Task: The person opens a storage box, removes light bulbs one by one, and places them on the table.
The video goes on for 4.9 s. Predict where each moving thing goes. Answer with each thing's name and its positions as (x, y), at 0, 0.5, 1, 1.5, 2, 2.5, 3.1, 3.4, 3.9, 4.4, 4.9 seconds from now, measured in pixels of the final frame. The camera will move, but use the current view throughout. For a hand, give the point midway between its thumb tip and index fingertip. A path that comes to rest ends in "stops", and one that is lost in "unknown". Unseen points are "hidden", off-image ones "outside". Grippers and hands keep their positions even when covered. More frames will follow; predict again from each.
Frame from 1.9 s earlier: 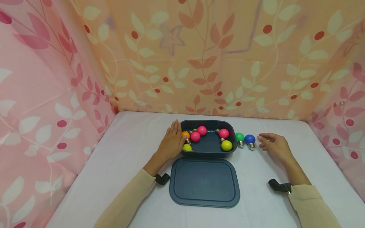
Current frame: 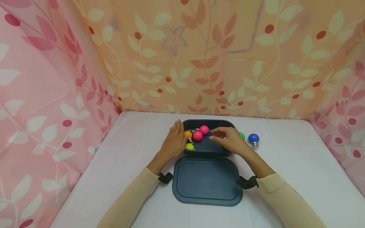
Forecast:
yellow light bulb: (190, 147) (190, 147) (190, 147) (189, 147) (189, 146) (191, 147) (192, 145) (197, 141) (207, 137) (218, 135) (232, 135)
right hand: (210, 137) (197, 142) (192, 147) (189, 148) (189, 148) (194, 148) (195, 146) (200, 142) (209, 138) (218, 137) (233, 137)

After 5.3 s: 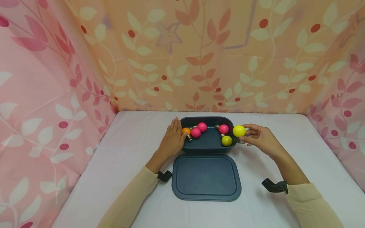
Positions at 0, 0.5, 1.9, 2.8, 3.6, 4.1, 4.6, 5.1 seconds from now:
yellow light bulb: (239, 131) (250, 131) (264, 130) (263, 135) stops
right hand: (241, 133) (252, 132) (268, 131) (266, 136) (266, 137) (265, 136) (267, 135) (269, 126)

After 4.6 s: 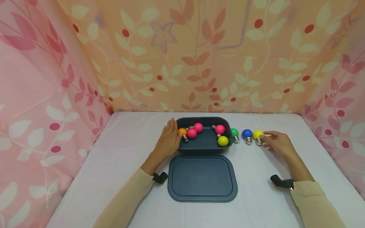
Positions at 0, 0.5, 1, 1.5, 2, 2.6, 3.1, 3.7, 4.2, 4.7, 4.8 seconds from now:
right hand: (263, 135) (264, 126) (252, 128) (231, 128) (210, 130) (196, 132) (192, 131) (189, 133) (189, 136) stops

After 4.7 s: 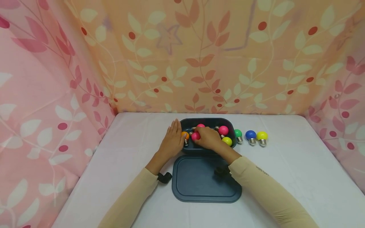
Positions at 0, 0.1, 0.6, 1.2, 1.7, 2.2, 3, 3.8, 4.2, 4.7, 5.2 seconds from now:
pink light bulb: (196, 136) (195, 136) (197, 135) (204, 130) (213, 129) (228, 129) (255, 129) (273, 133) (276, 136) (275, 138) (273, 137)
right hand: (194, 136) (194, 137) (196, 134) (204, 129) (214, 128) (229, 126) (259, 126) (278, 130) (281, 133) (279, 134) (276, 135)

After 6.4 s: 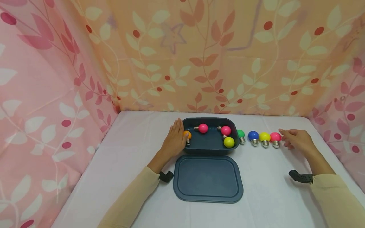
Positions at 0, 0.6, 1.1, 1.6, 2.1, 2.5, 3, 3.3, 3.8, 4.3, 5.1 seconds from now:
yellow light bulb: (229, 142) (229, 142) (229, 142) (229, 142) (229, 142) (228, 142) (226, 141) (226, 141) (226, 142) (225, 142) (220, 138)
right hand: (282, 133) (282, 125) (265, 124) (249, 128) (234, 133) (225, 141) (222, 143) (224, 143) (226, 143) (224, 142) (216, 139)

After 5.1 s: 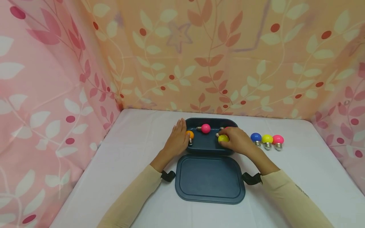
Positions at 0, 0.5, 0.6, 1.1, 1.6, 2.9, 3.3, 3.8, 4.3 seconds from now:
yellow light bulb: (223, 139) (224, 135) (224, 134) (229, 131) (237, 129) (257, 139) (259, 143) (253, 151) (251, 153)
right hand: (219, 140) (221, 135) (222, 134) (227, 131) (237, 128) (258, 135) (259, 138) (253, 147) (249, 150)

